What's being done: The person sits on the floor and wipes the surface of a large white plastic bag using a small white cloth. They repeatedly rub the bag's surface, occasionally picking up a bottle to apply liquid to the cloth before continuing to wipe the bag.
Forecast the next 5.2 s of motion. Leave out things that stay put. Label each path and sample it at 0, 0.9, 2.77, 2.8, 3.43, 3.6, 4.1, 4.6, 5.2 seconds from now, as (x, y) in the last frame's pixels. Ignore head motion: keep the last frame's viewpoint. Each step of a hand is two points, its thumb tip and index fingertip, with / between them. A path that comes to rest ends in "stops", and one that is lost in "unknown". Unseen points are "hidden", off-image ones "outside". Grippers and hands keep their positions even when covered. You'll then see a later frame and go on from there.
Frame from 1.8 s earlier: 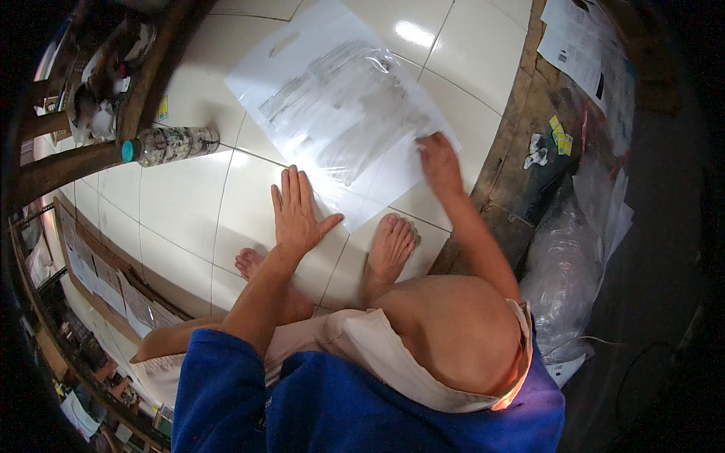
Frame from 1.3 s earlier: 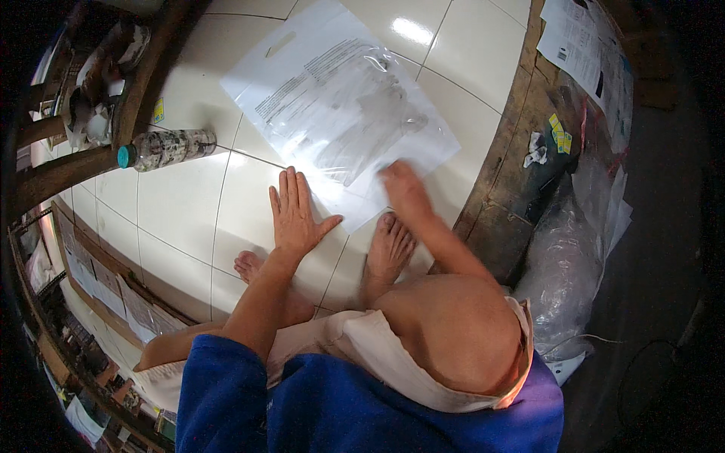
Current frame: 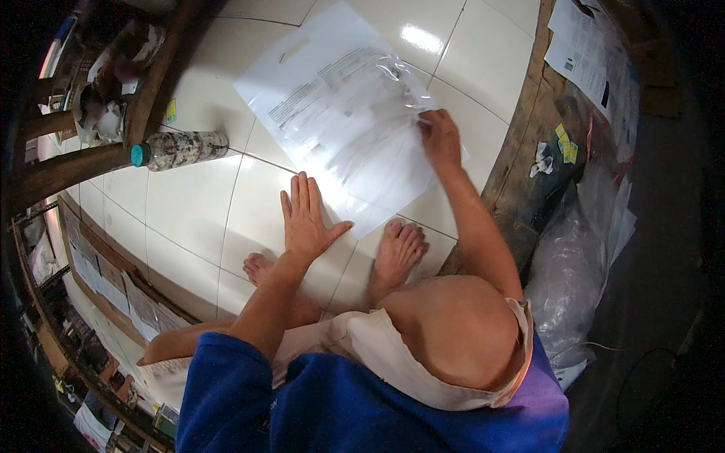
small ink-stained white cloth: (423, 121) (344, 166) (336, 135) (343, 118) (365, 81) (374, 75) (369, 61) stops
right hand: (422, 124)/(420, 119) (347, 183)/(343, 175) (340, 145)/(337, 139) (347, 130)/(344, 122) (362, 90)/(360, 89) (376, 79)/(371, 72) (369, 65)/(366, 62) (379, 60)/(377, 60) (372, 58)/(374, 57)

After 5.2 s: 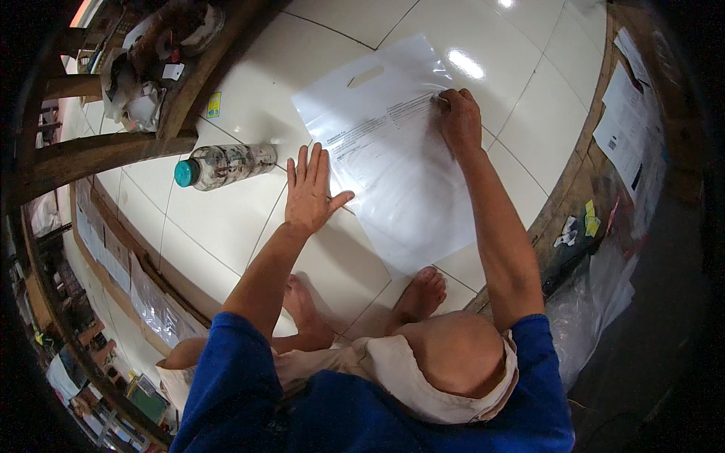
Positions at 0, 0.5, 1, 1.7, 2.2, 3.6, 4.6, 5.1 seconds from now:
small ink-stained white cloth: (438, 102) (443, 101) (434, 104) (391, 126) (343, 127) (381, 117) (345, 150) (335, 156)
right hand: (441, 103)/(443, 101) (444, 106)/(443, 100) (438, 106)/(435, 100) (393, 132)/(392, 120) (349, 136)/(347, 129) (386, 115)/(384, 109) (354, 166)/(351, 159) (342, 177)/(339, 165)

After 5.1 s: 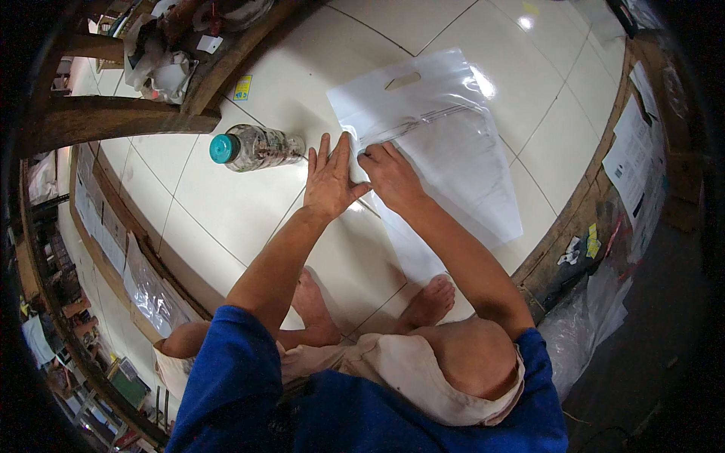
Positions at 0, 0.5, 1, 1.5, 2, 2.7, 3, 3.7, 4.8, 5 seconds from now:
small ink-stained white cloth: (364, 155) hidden hidden hidden (445, 109) (440, 111) (444, 112) (463, 134) (422, 128) (366, 147)
right hand: (368, 177)/(366, 165) (381, 150)/(377, 144) (366, 152)/(362, 144) (377, 139)/(375, 134) (450, 112)/(448, 110) (445, 116)/(444, 113) (445, 116)/(446, 108) (459, 132)/(464, 127) (424, 136)/(421, 127) (370, 155)/(371, 150)

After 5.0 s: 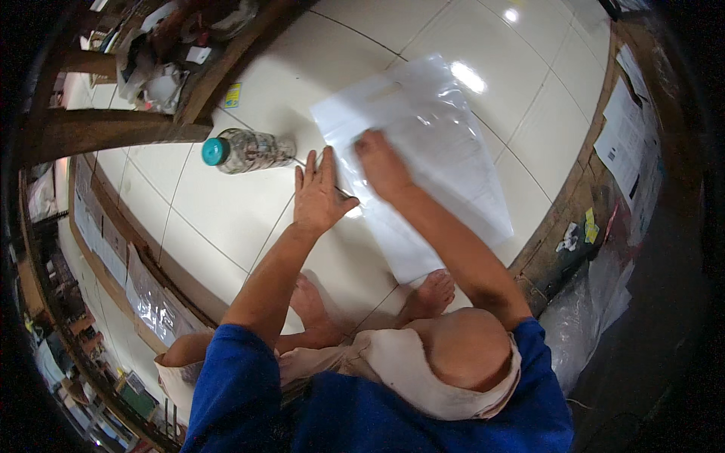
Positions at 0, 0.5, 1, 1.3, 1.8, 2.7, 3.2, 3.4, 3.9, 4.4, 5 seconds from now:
small ink-stained white cloth: (359, 145) (432, 119) (461, 119) (368, 170) (375, 153) (375, 157) (442, 104) (472, 136) (454, 124) (487, 188) (507, 235)
left hand: (355, 204)/(326, 150) (355, 201)/(329, 146) (351, 201)/(327, 146) (346, 202)/(324, 147) (352, 202)/(334, 148) (350, 203)/(332, 151) (414, 120)/(421, 87) (422, 125)/(427, 95) (419, 124)/(420, 91) (423, 112)/(424, 80) (444, 204)/(446, 179)
right hand: (363, 153)/(364, 148) (437, 127)/(436, 125) (462, 125)/(458, 120) (373, 187)/(371, 178) (379, 167)/(378, 158) (383, 170)/(379, 163) (446, 107)/(450, 105) (476, 140)/(477, 138) (460, 126)/(461, 125) (501, 187)/(495, 181) (527, 246)/(525, 239)

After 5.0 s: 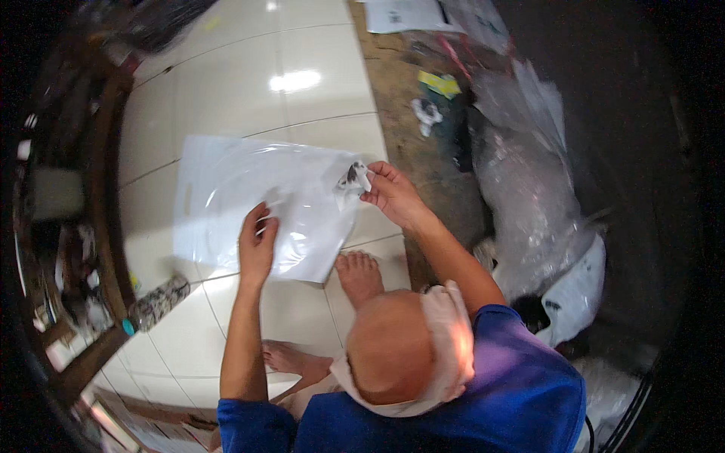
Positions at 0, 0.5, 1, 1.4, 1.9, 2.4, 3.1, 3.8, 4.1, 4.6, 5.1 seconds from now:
small ink-stained white cloth: (353, 181) (423, 167) stops
clean white cloth: hidden hidden (493, 265) (485, 280) (494, 271) (499, 244) (371, 234) (345, 126) (337, 133) (282, 147) (292, 160)
translucent plastic jug with green spout: (57, 194) (57, 194) (57, 194) (57, 194) (57, 194) (57, 194) (57, 194) (68, 167) (123, 157) (197, 211) (210, 222)
left hand: (275, 221)/(264, 203) (239, 255)/(241, 245) (243, 262)/(244, 258) (241, 277)/(240, 269) (235, 280)/(235, 269) (251, 276)/(251, 264) (95, 163)/(90, 181) (55, 163)/(42, 167) (115, 165)/(87, 151) (213, 219)/(180, 168) (234, 231)/(200, 179)
right hand: (371, 172)/(365, 169) (496, 230)/(492, 228) (507, 283)/(510, 274) (481, 288)/(492, 268) (495, 280)/(499, 277) (529, 223)/(520, 224) (380, 240)/(371, 227) (361, 144)/(350, 135) (322, 136)/(322, 118) (281, 141)/(284, 136) (292, 156)/(294, 143)

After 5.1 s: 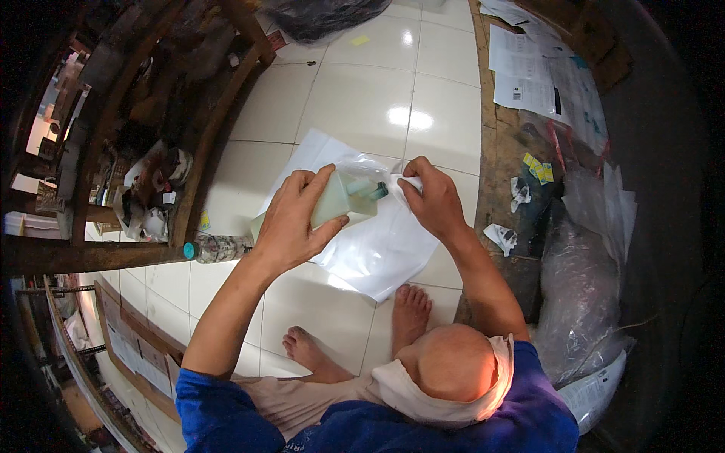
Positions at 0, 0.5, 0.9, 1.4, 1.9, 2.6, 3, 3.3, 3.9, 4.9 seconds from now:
clean white cloth: (402, 187) (409, 192) (418, 199) (415, 203) (388, 225) (378, 227) (377, 225) (376, 222) (385, 196) (410, 211)
translucent plastic jug with green spout: (323, 204) (350, 221) (343, 223) (346, 226) (319, 228) (299, 221) (298, 219) (297, 214) (241, 125) (164, 112)
left hand: (339, 220)/(328, 167) (352, 237)/(346, 180) (347, 235)/(337, 182) (353, 241)/(341, 191) (346, 237)/(337, 189) (338, 231)/(343, 187) (337, 229)/(340, 184) (337, 224)/(340, 183) (226, 133)/(209, 104) (155, 107)/(142, 101)
right hand: (405, 183)/(411, 174) (411, 189)/(409, 181) (420, 187)/(419, 181) (428, 191)/(409, 185) (393, 212)/(386, 204) (390, 211)/(380, 204) (390, 208)/(381, 201) (387, 206)/(378, 200) (401, 188)/(397, 172) (428, 215)/(425, 209)

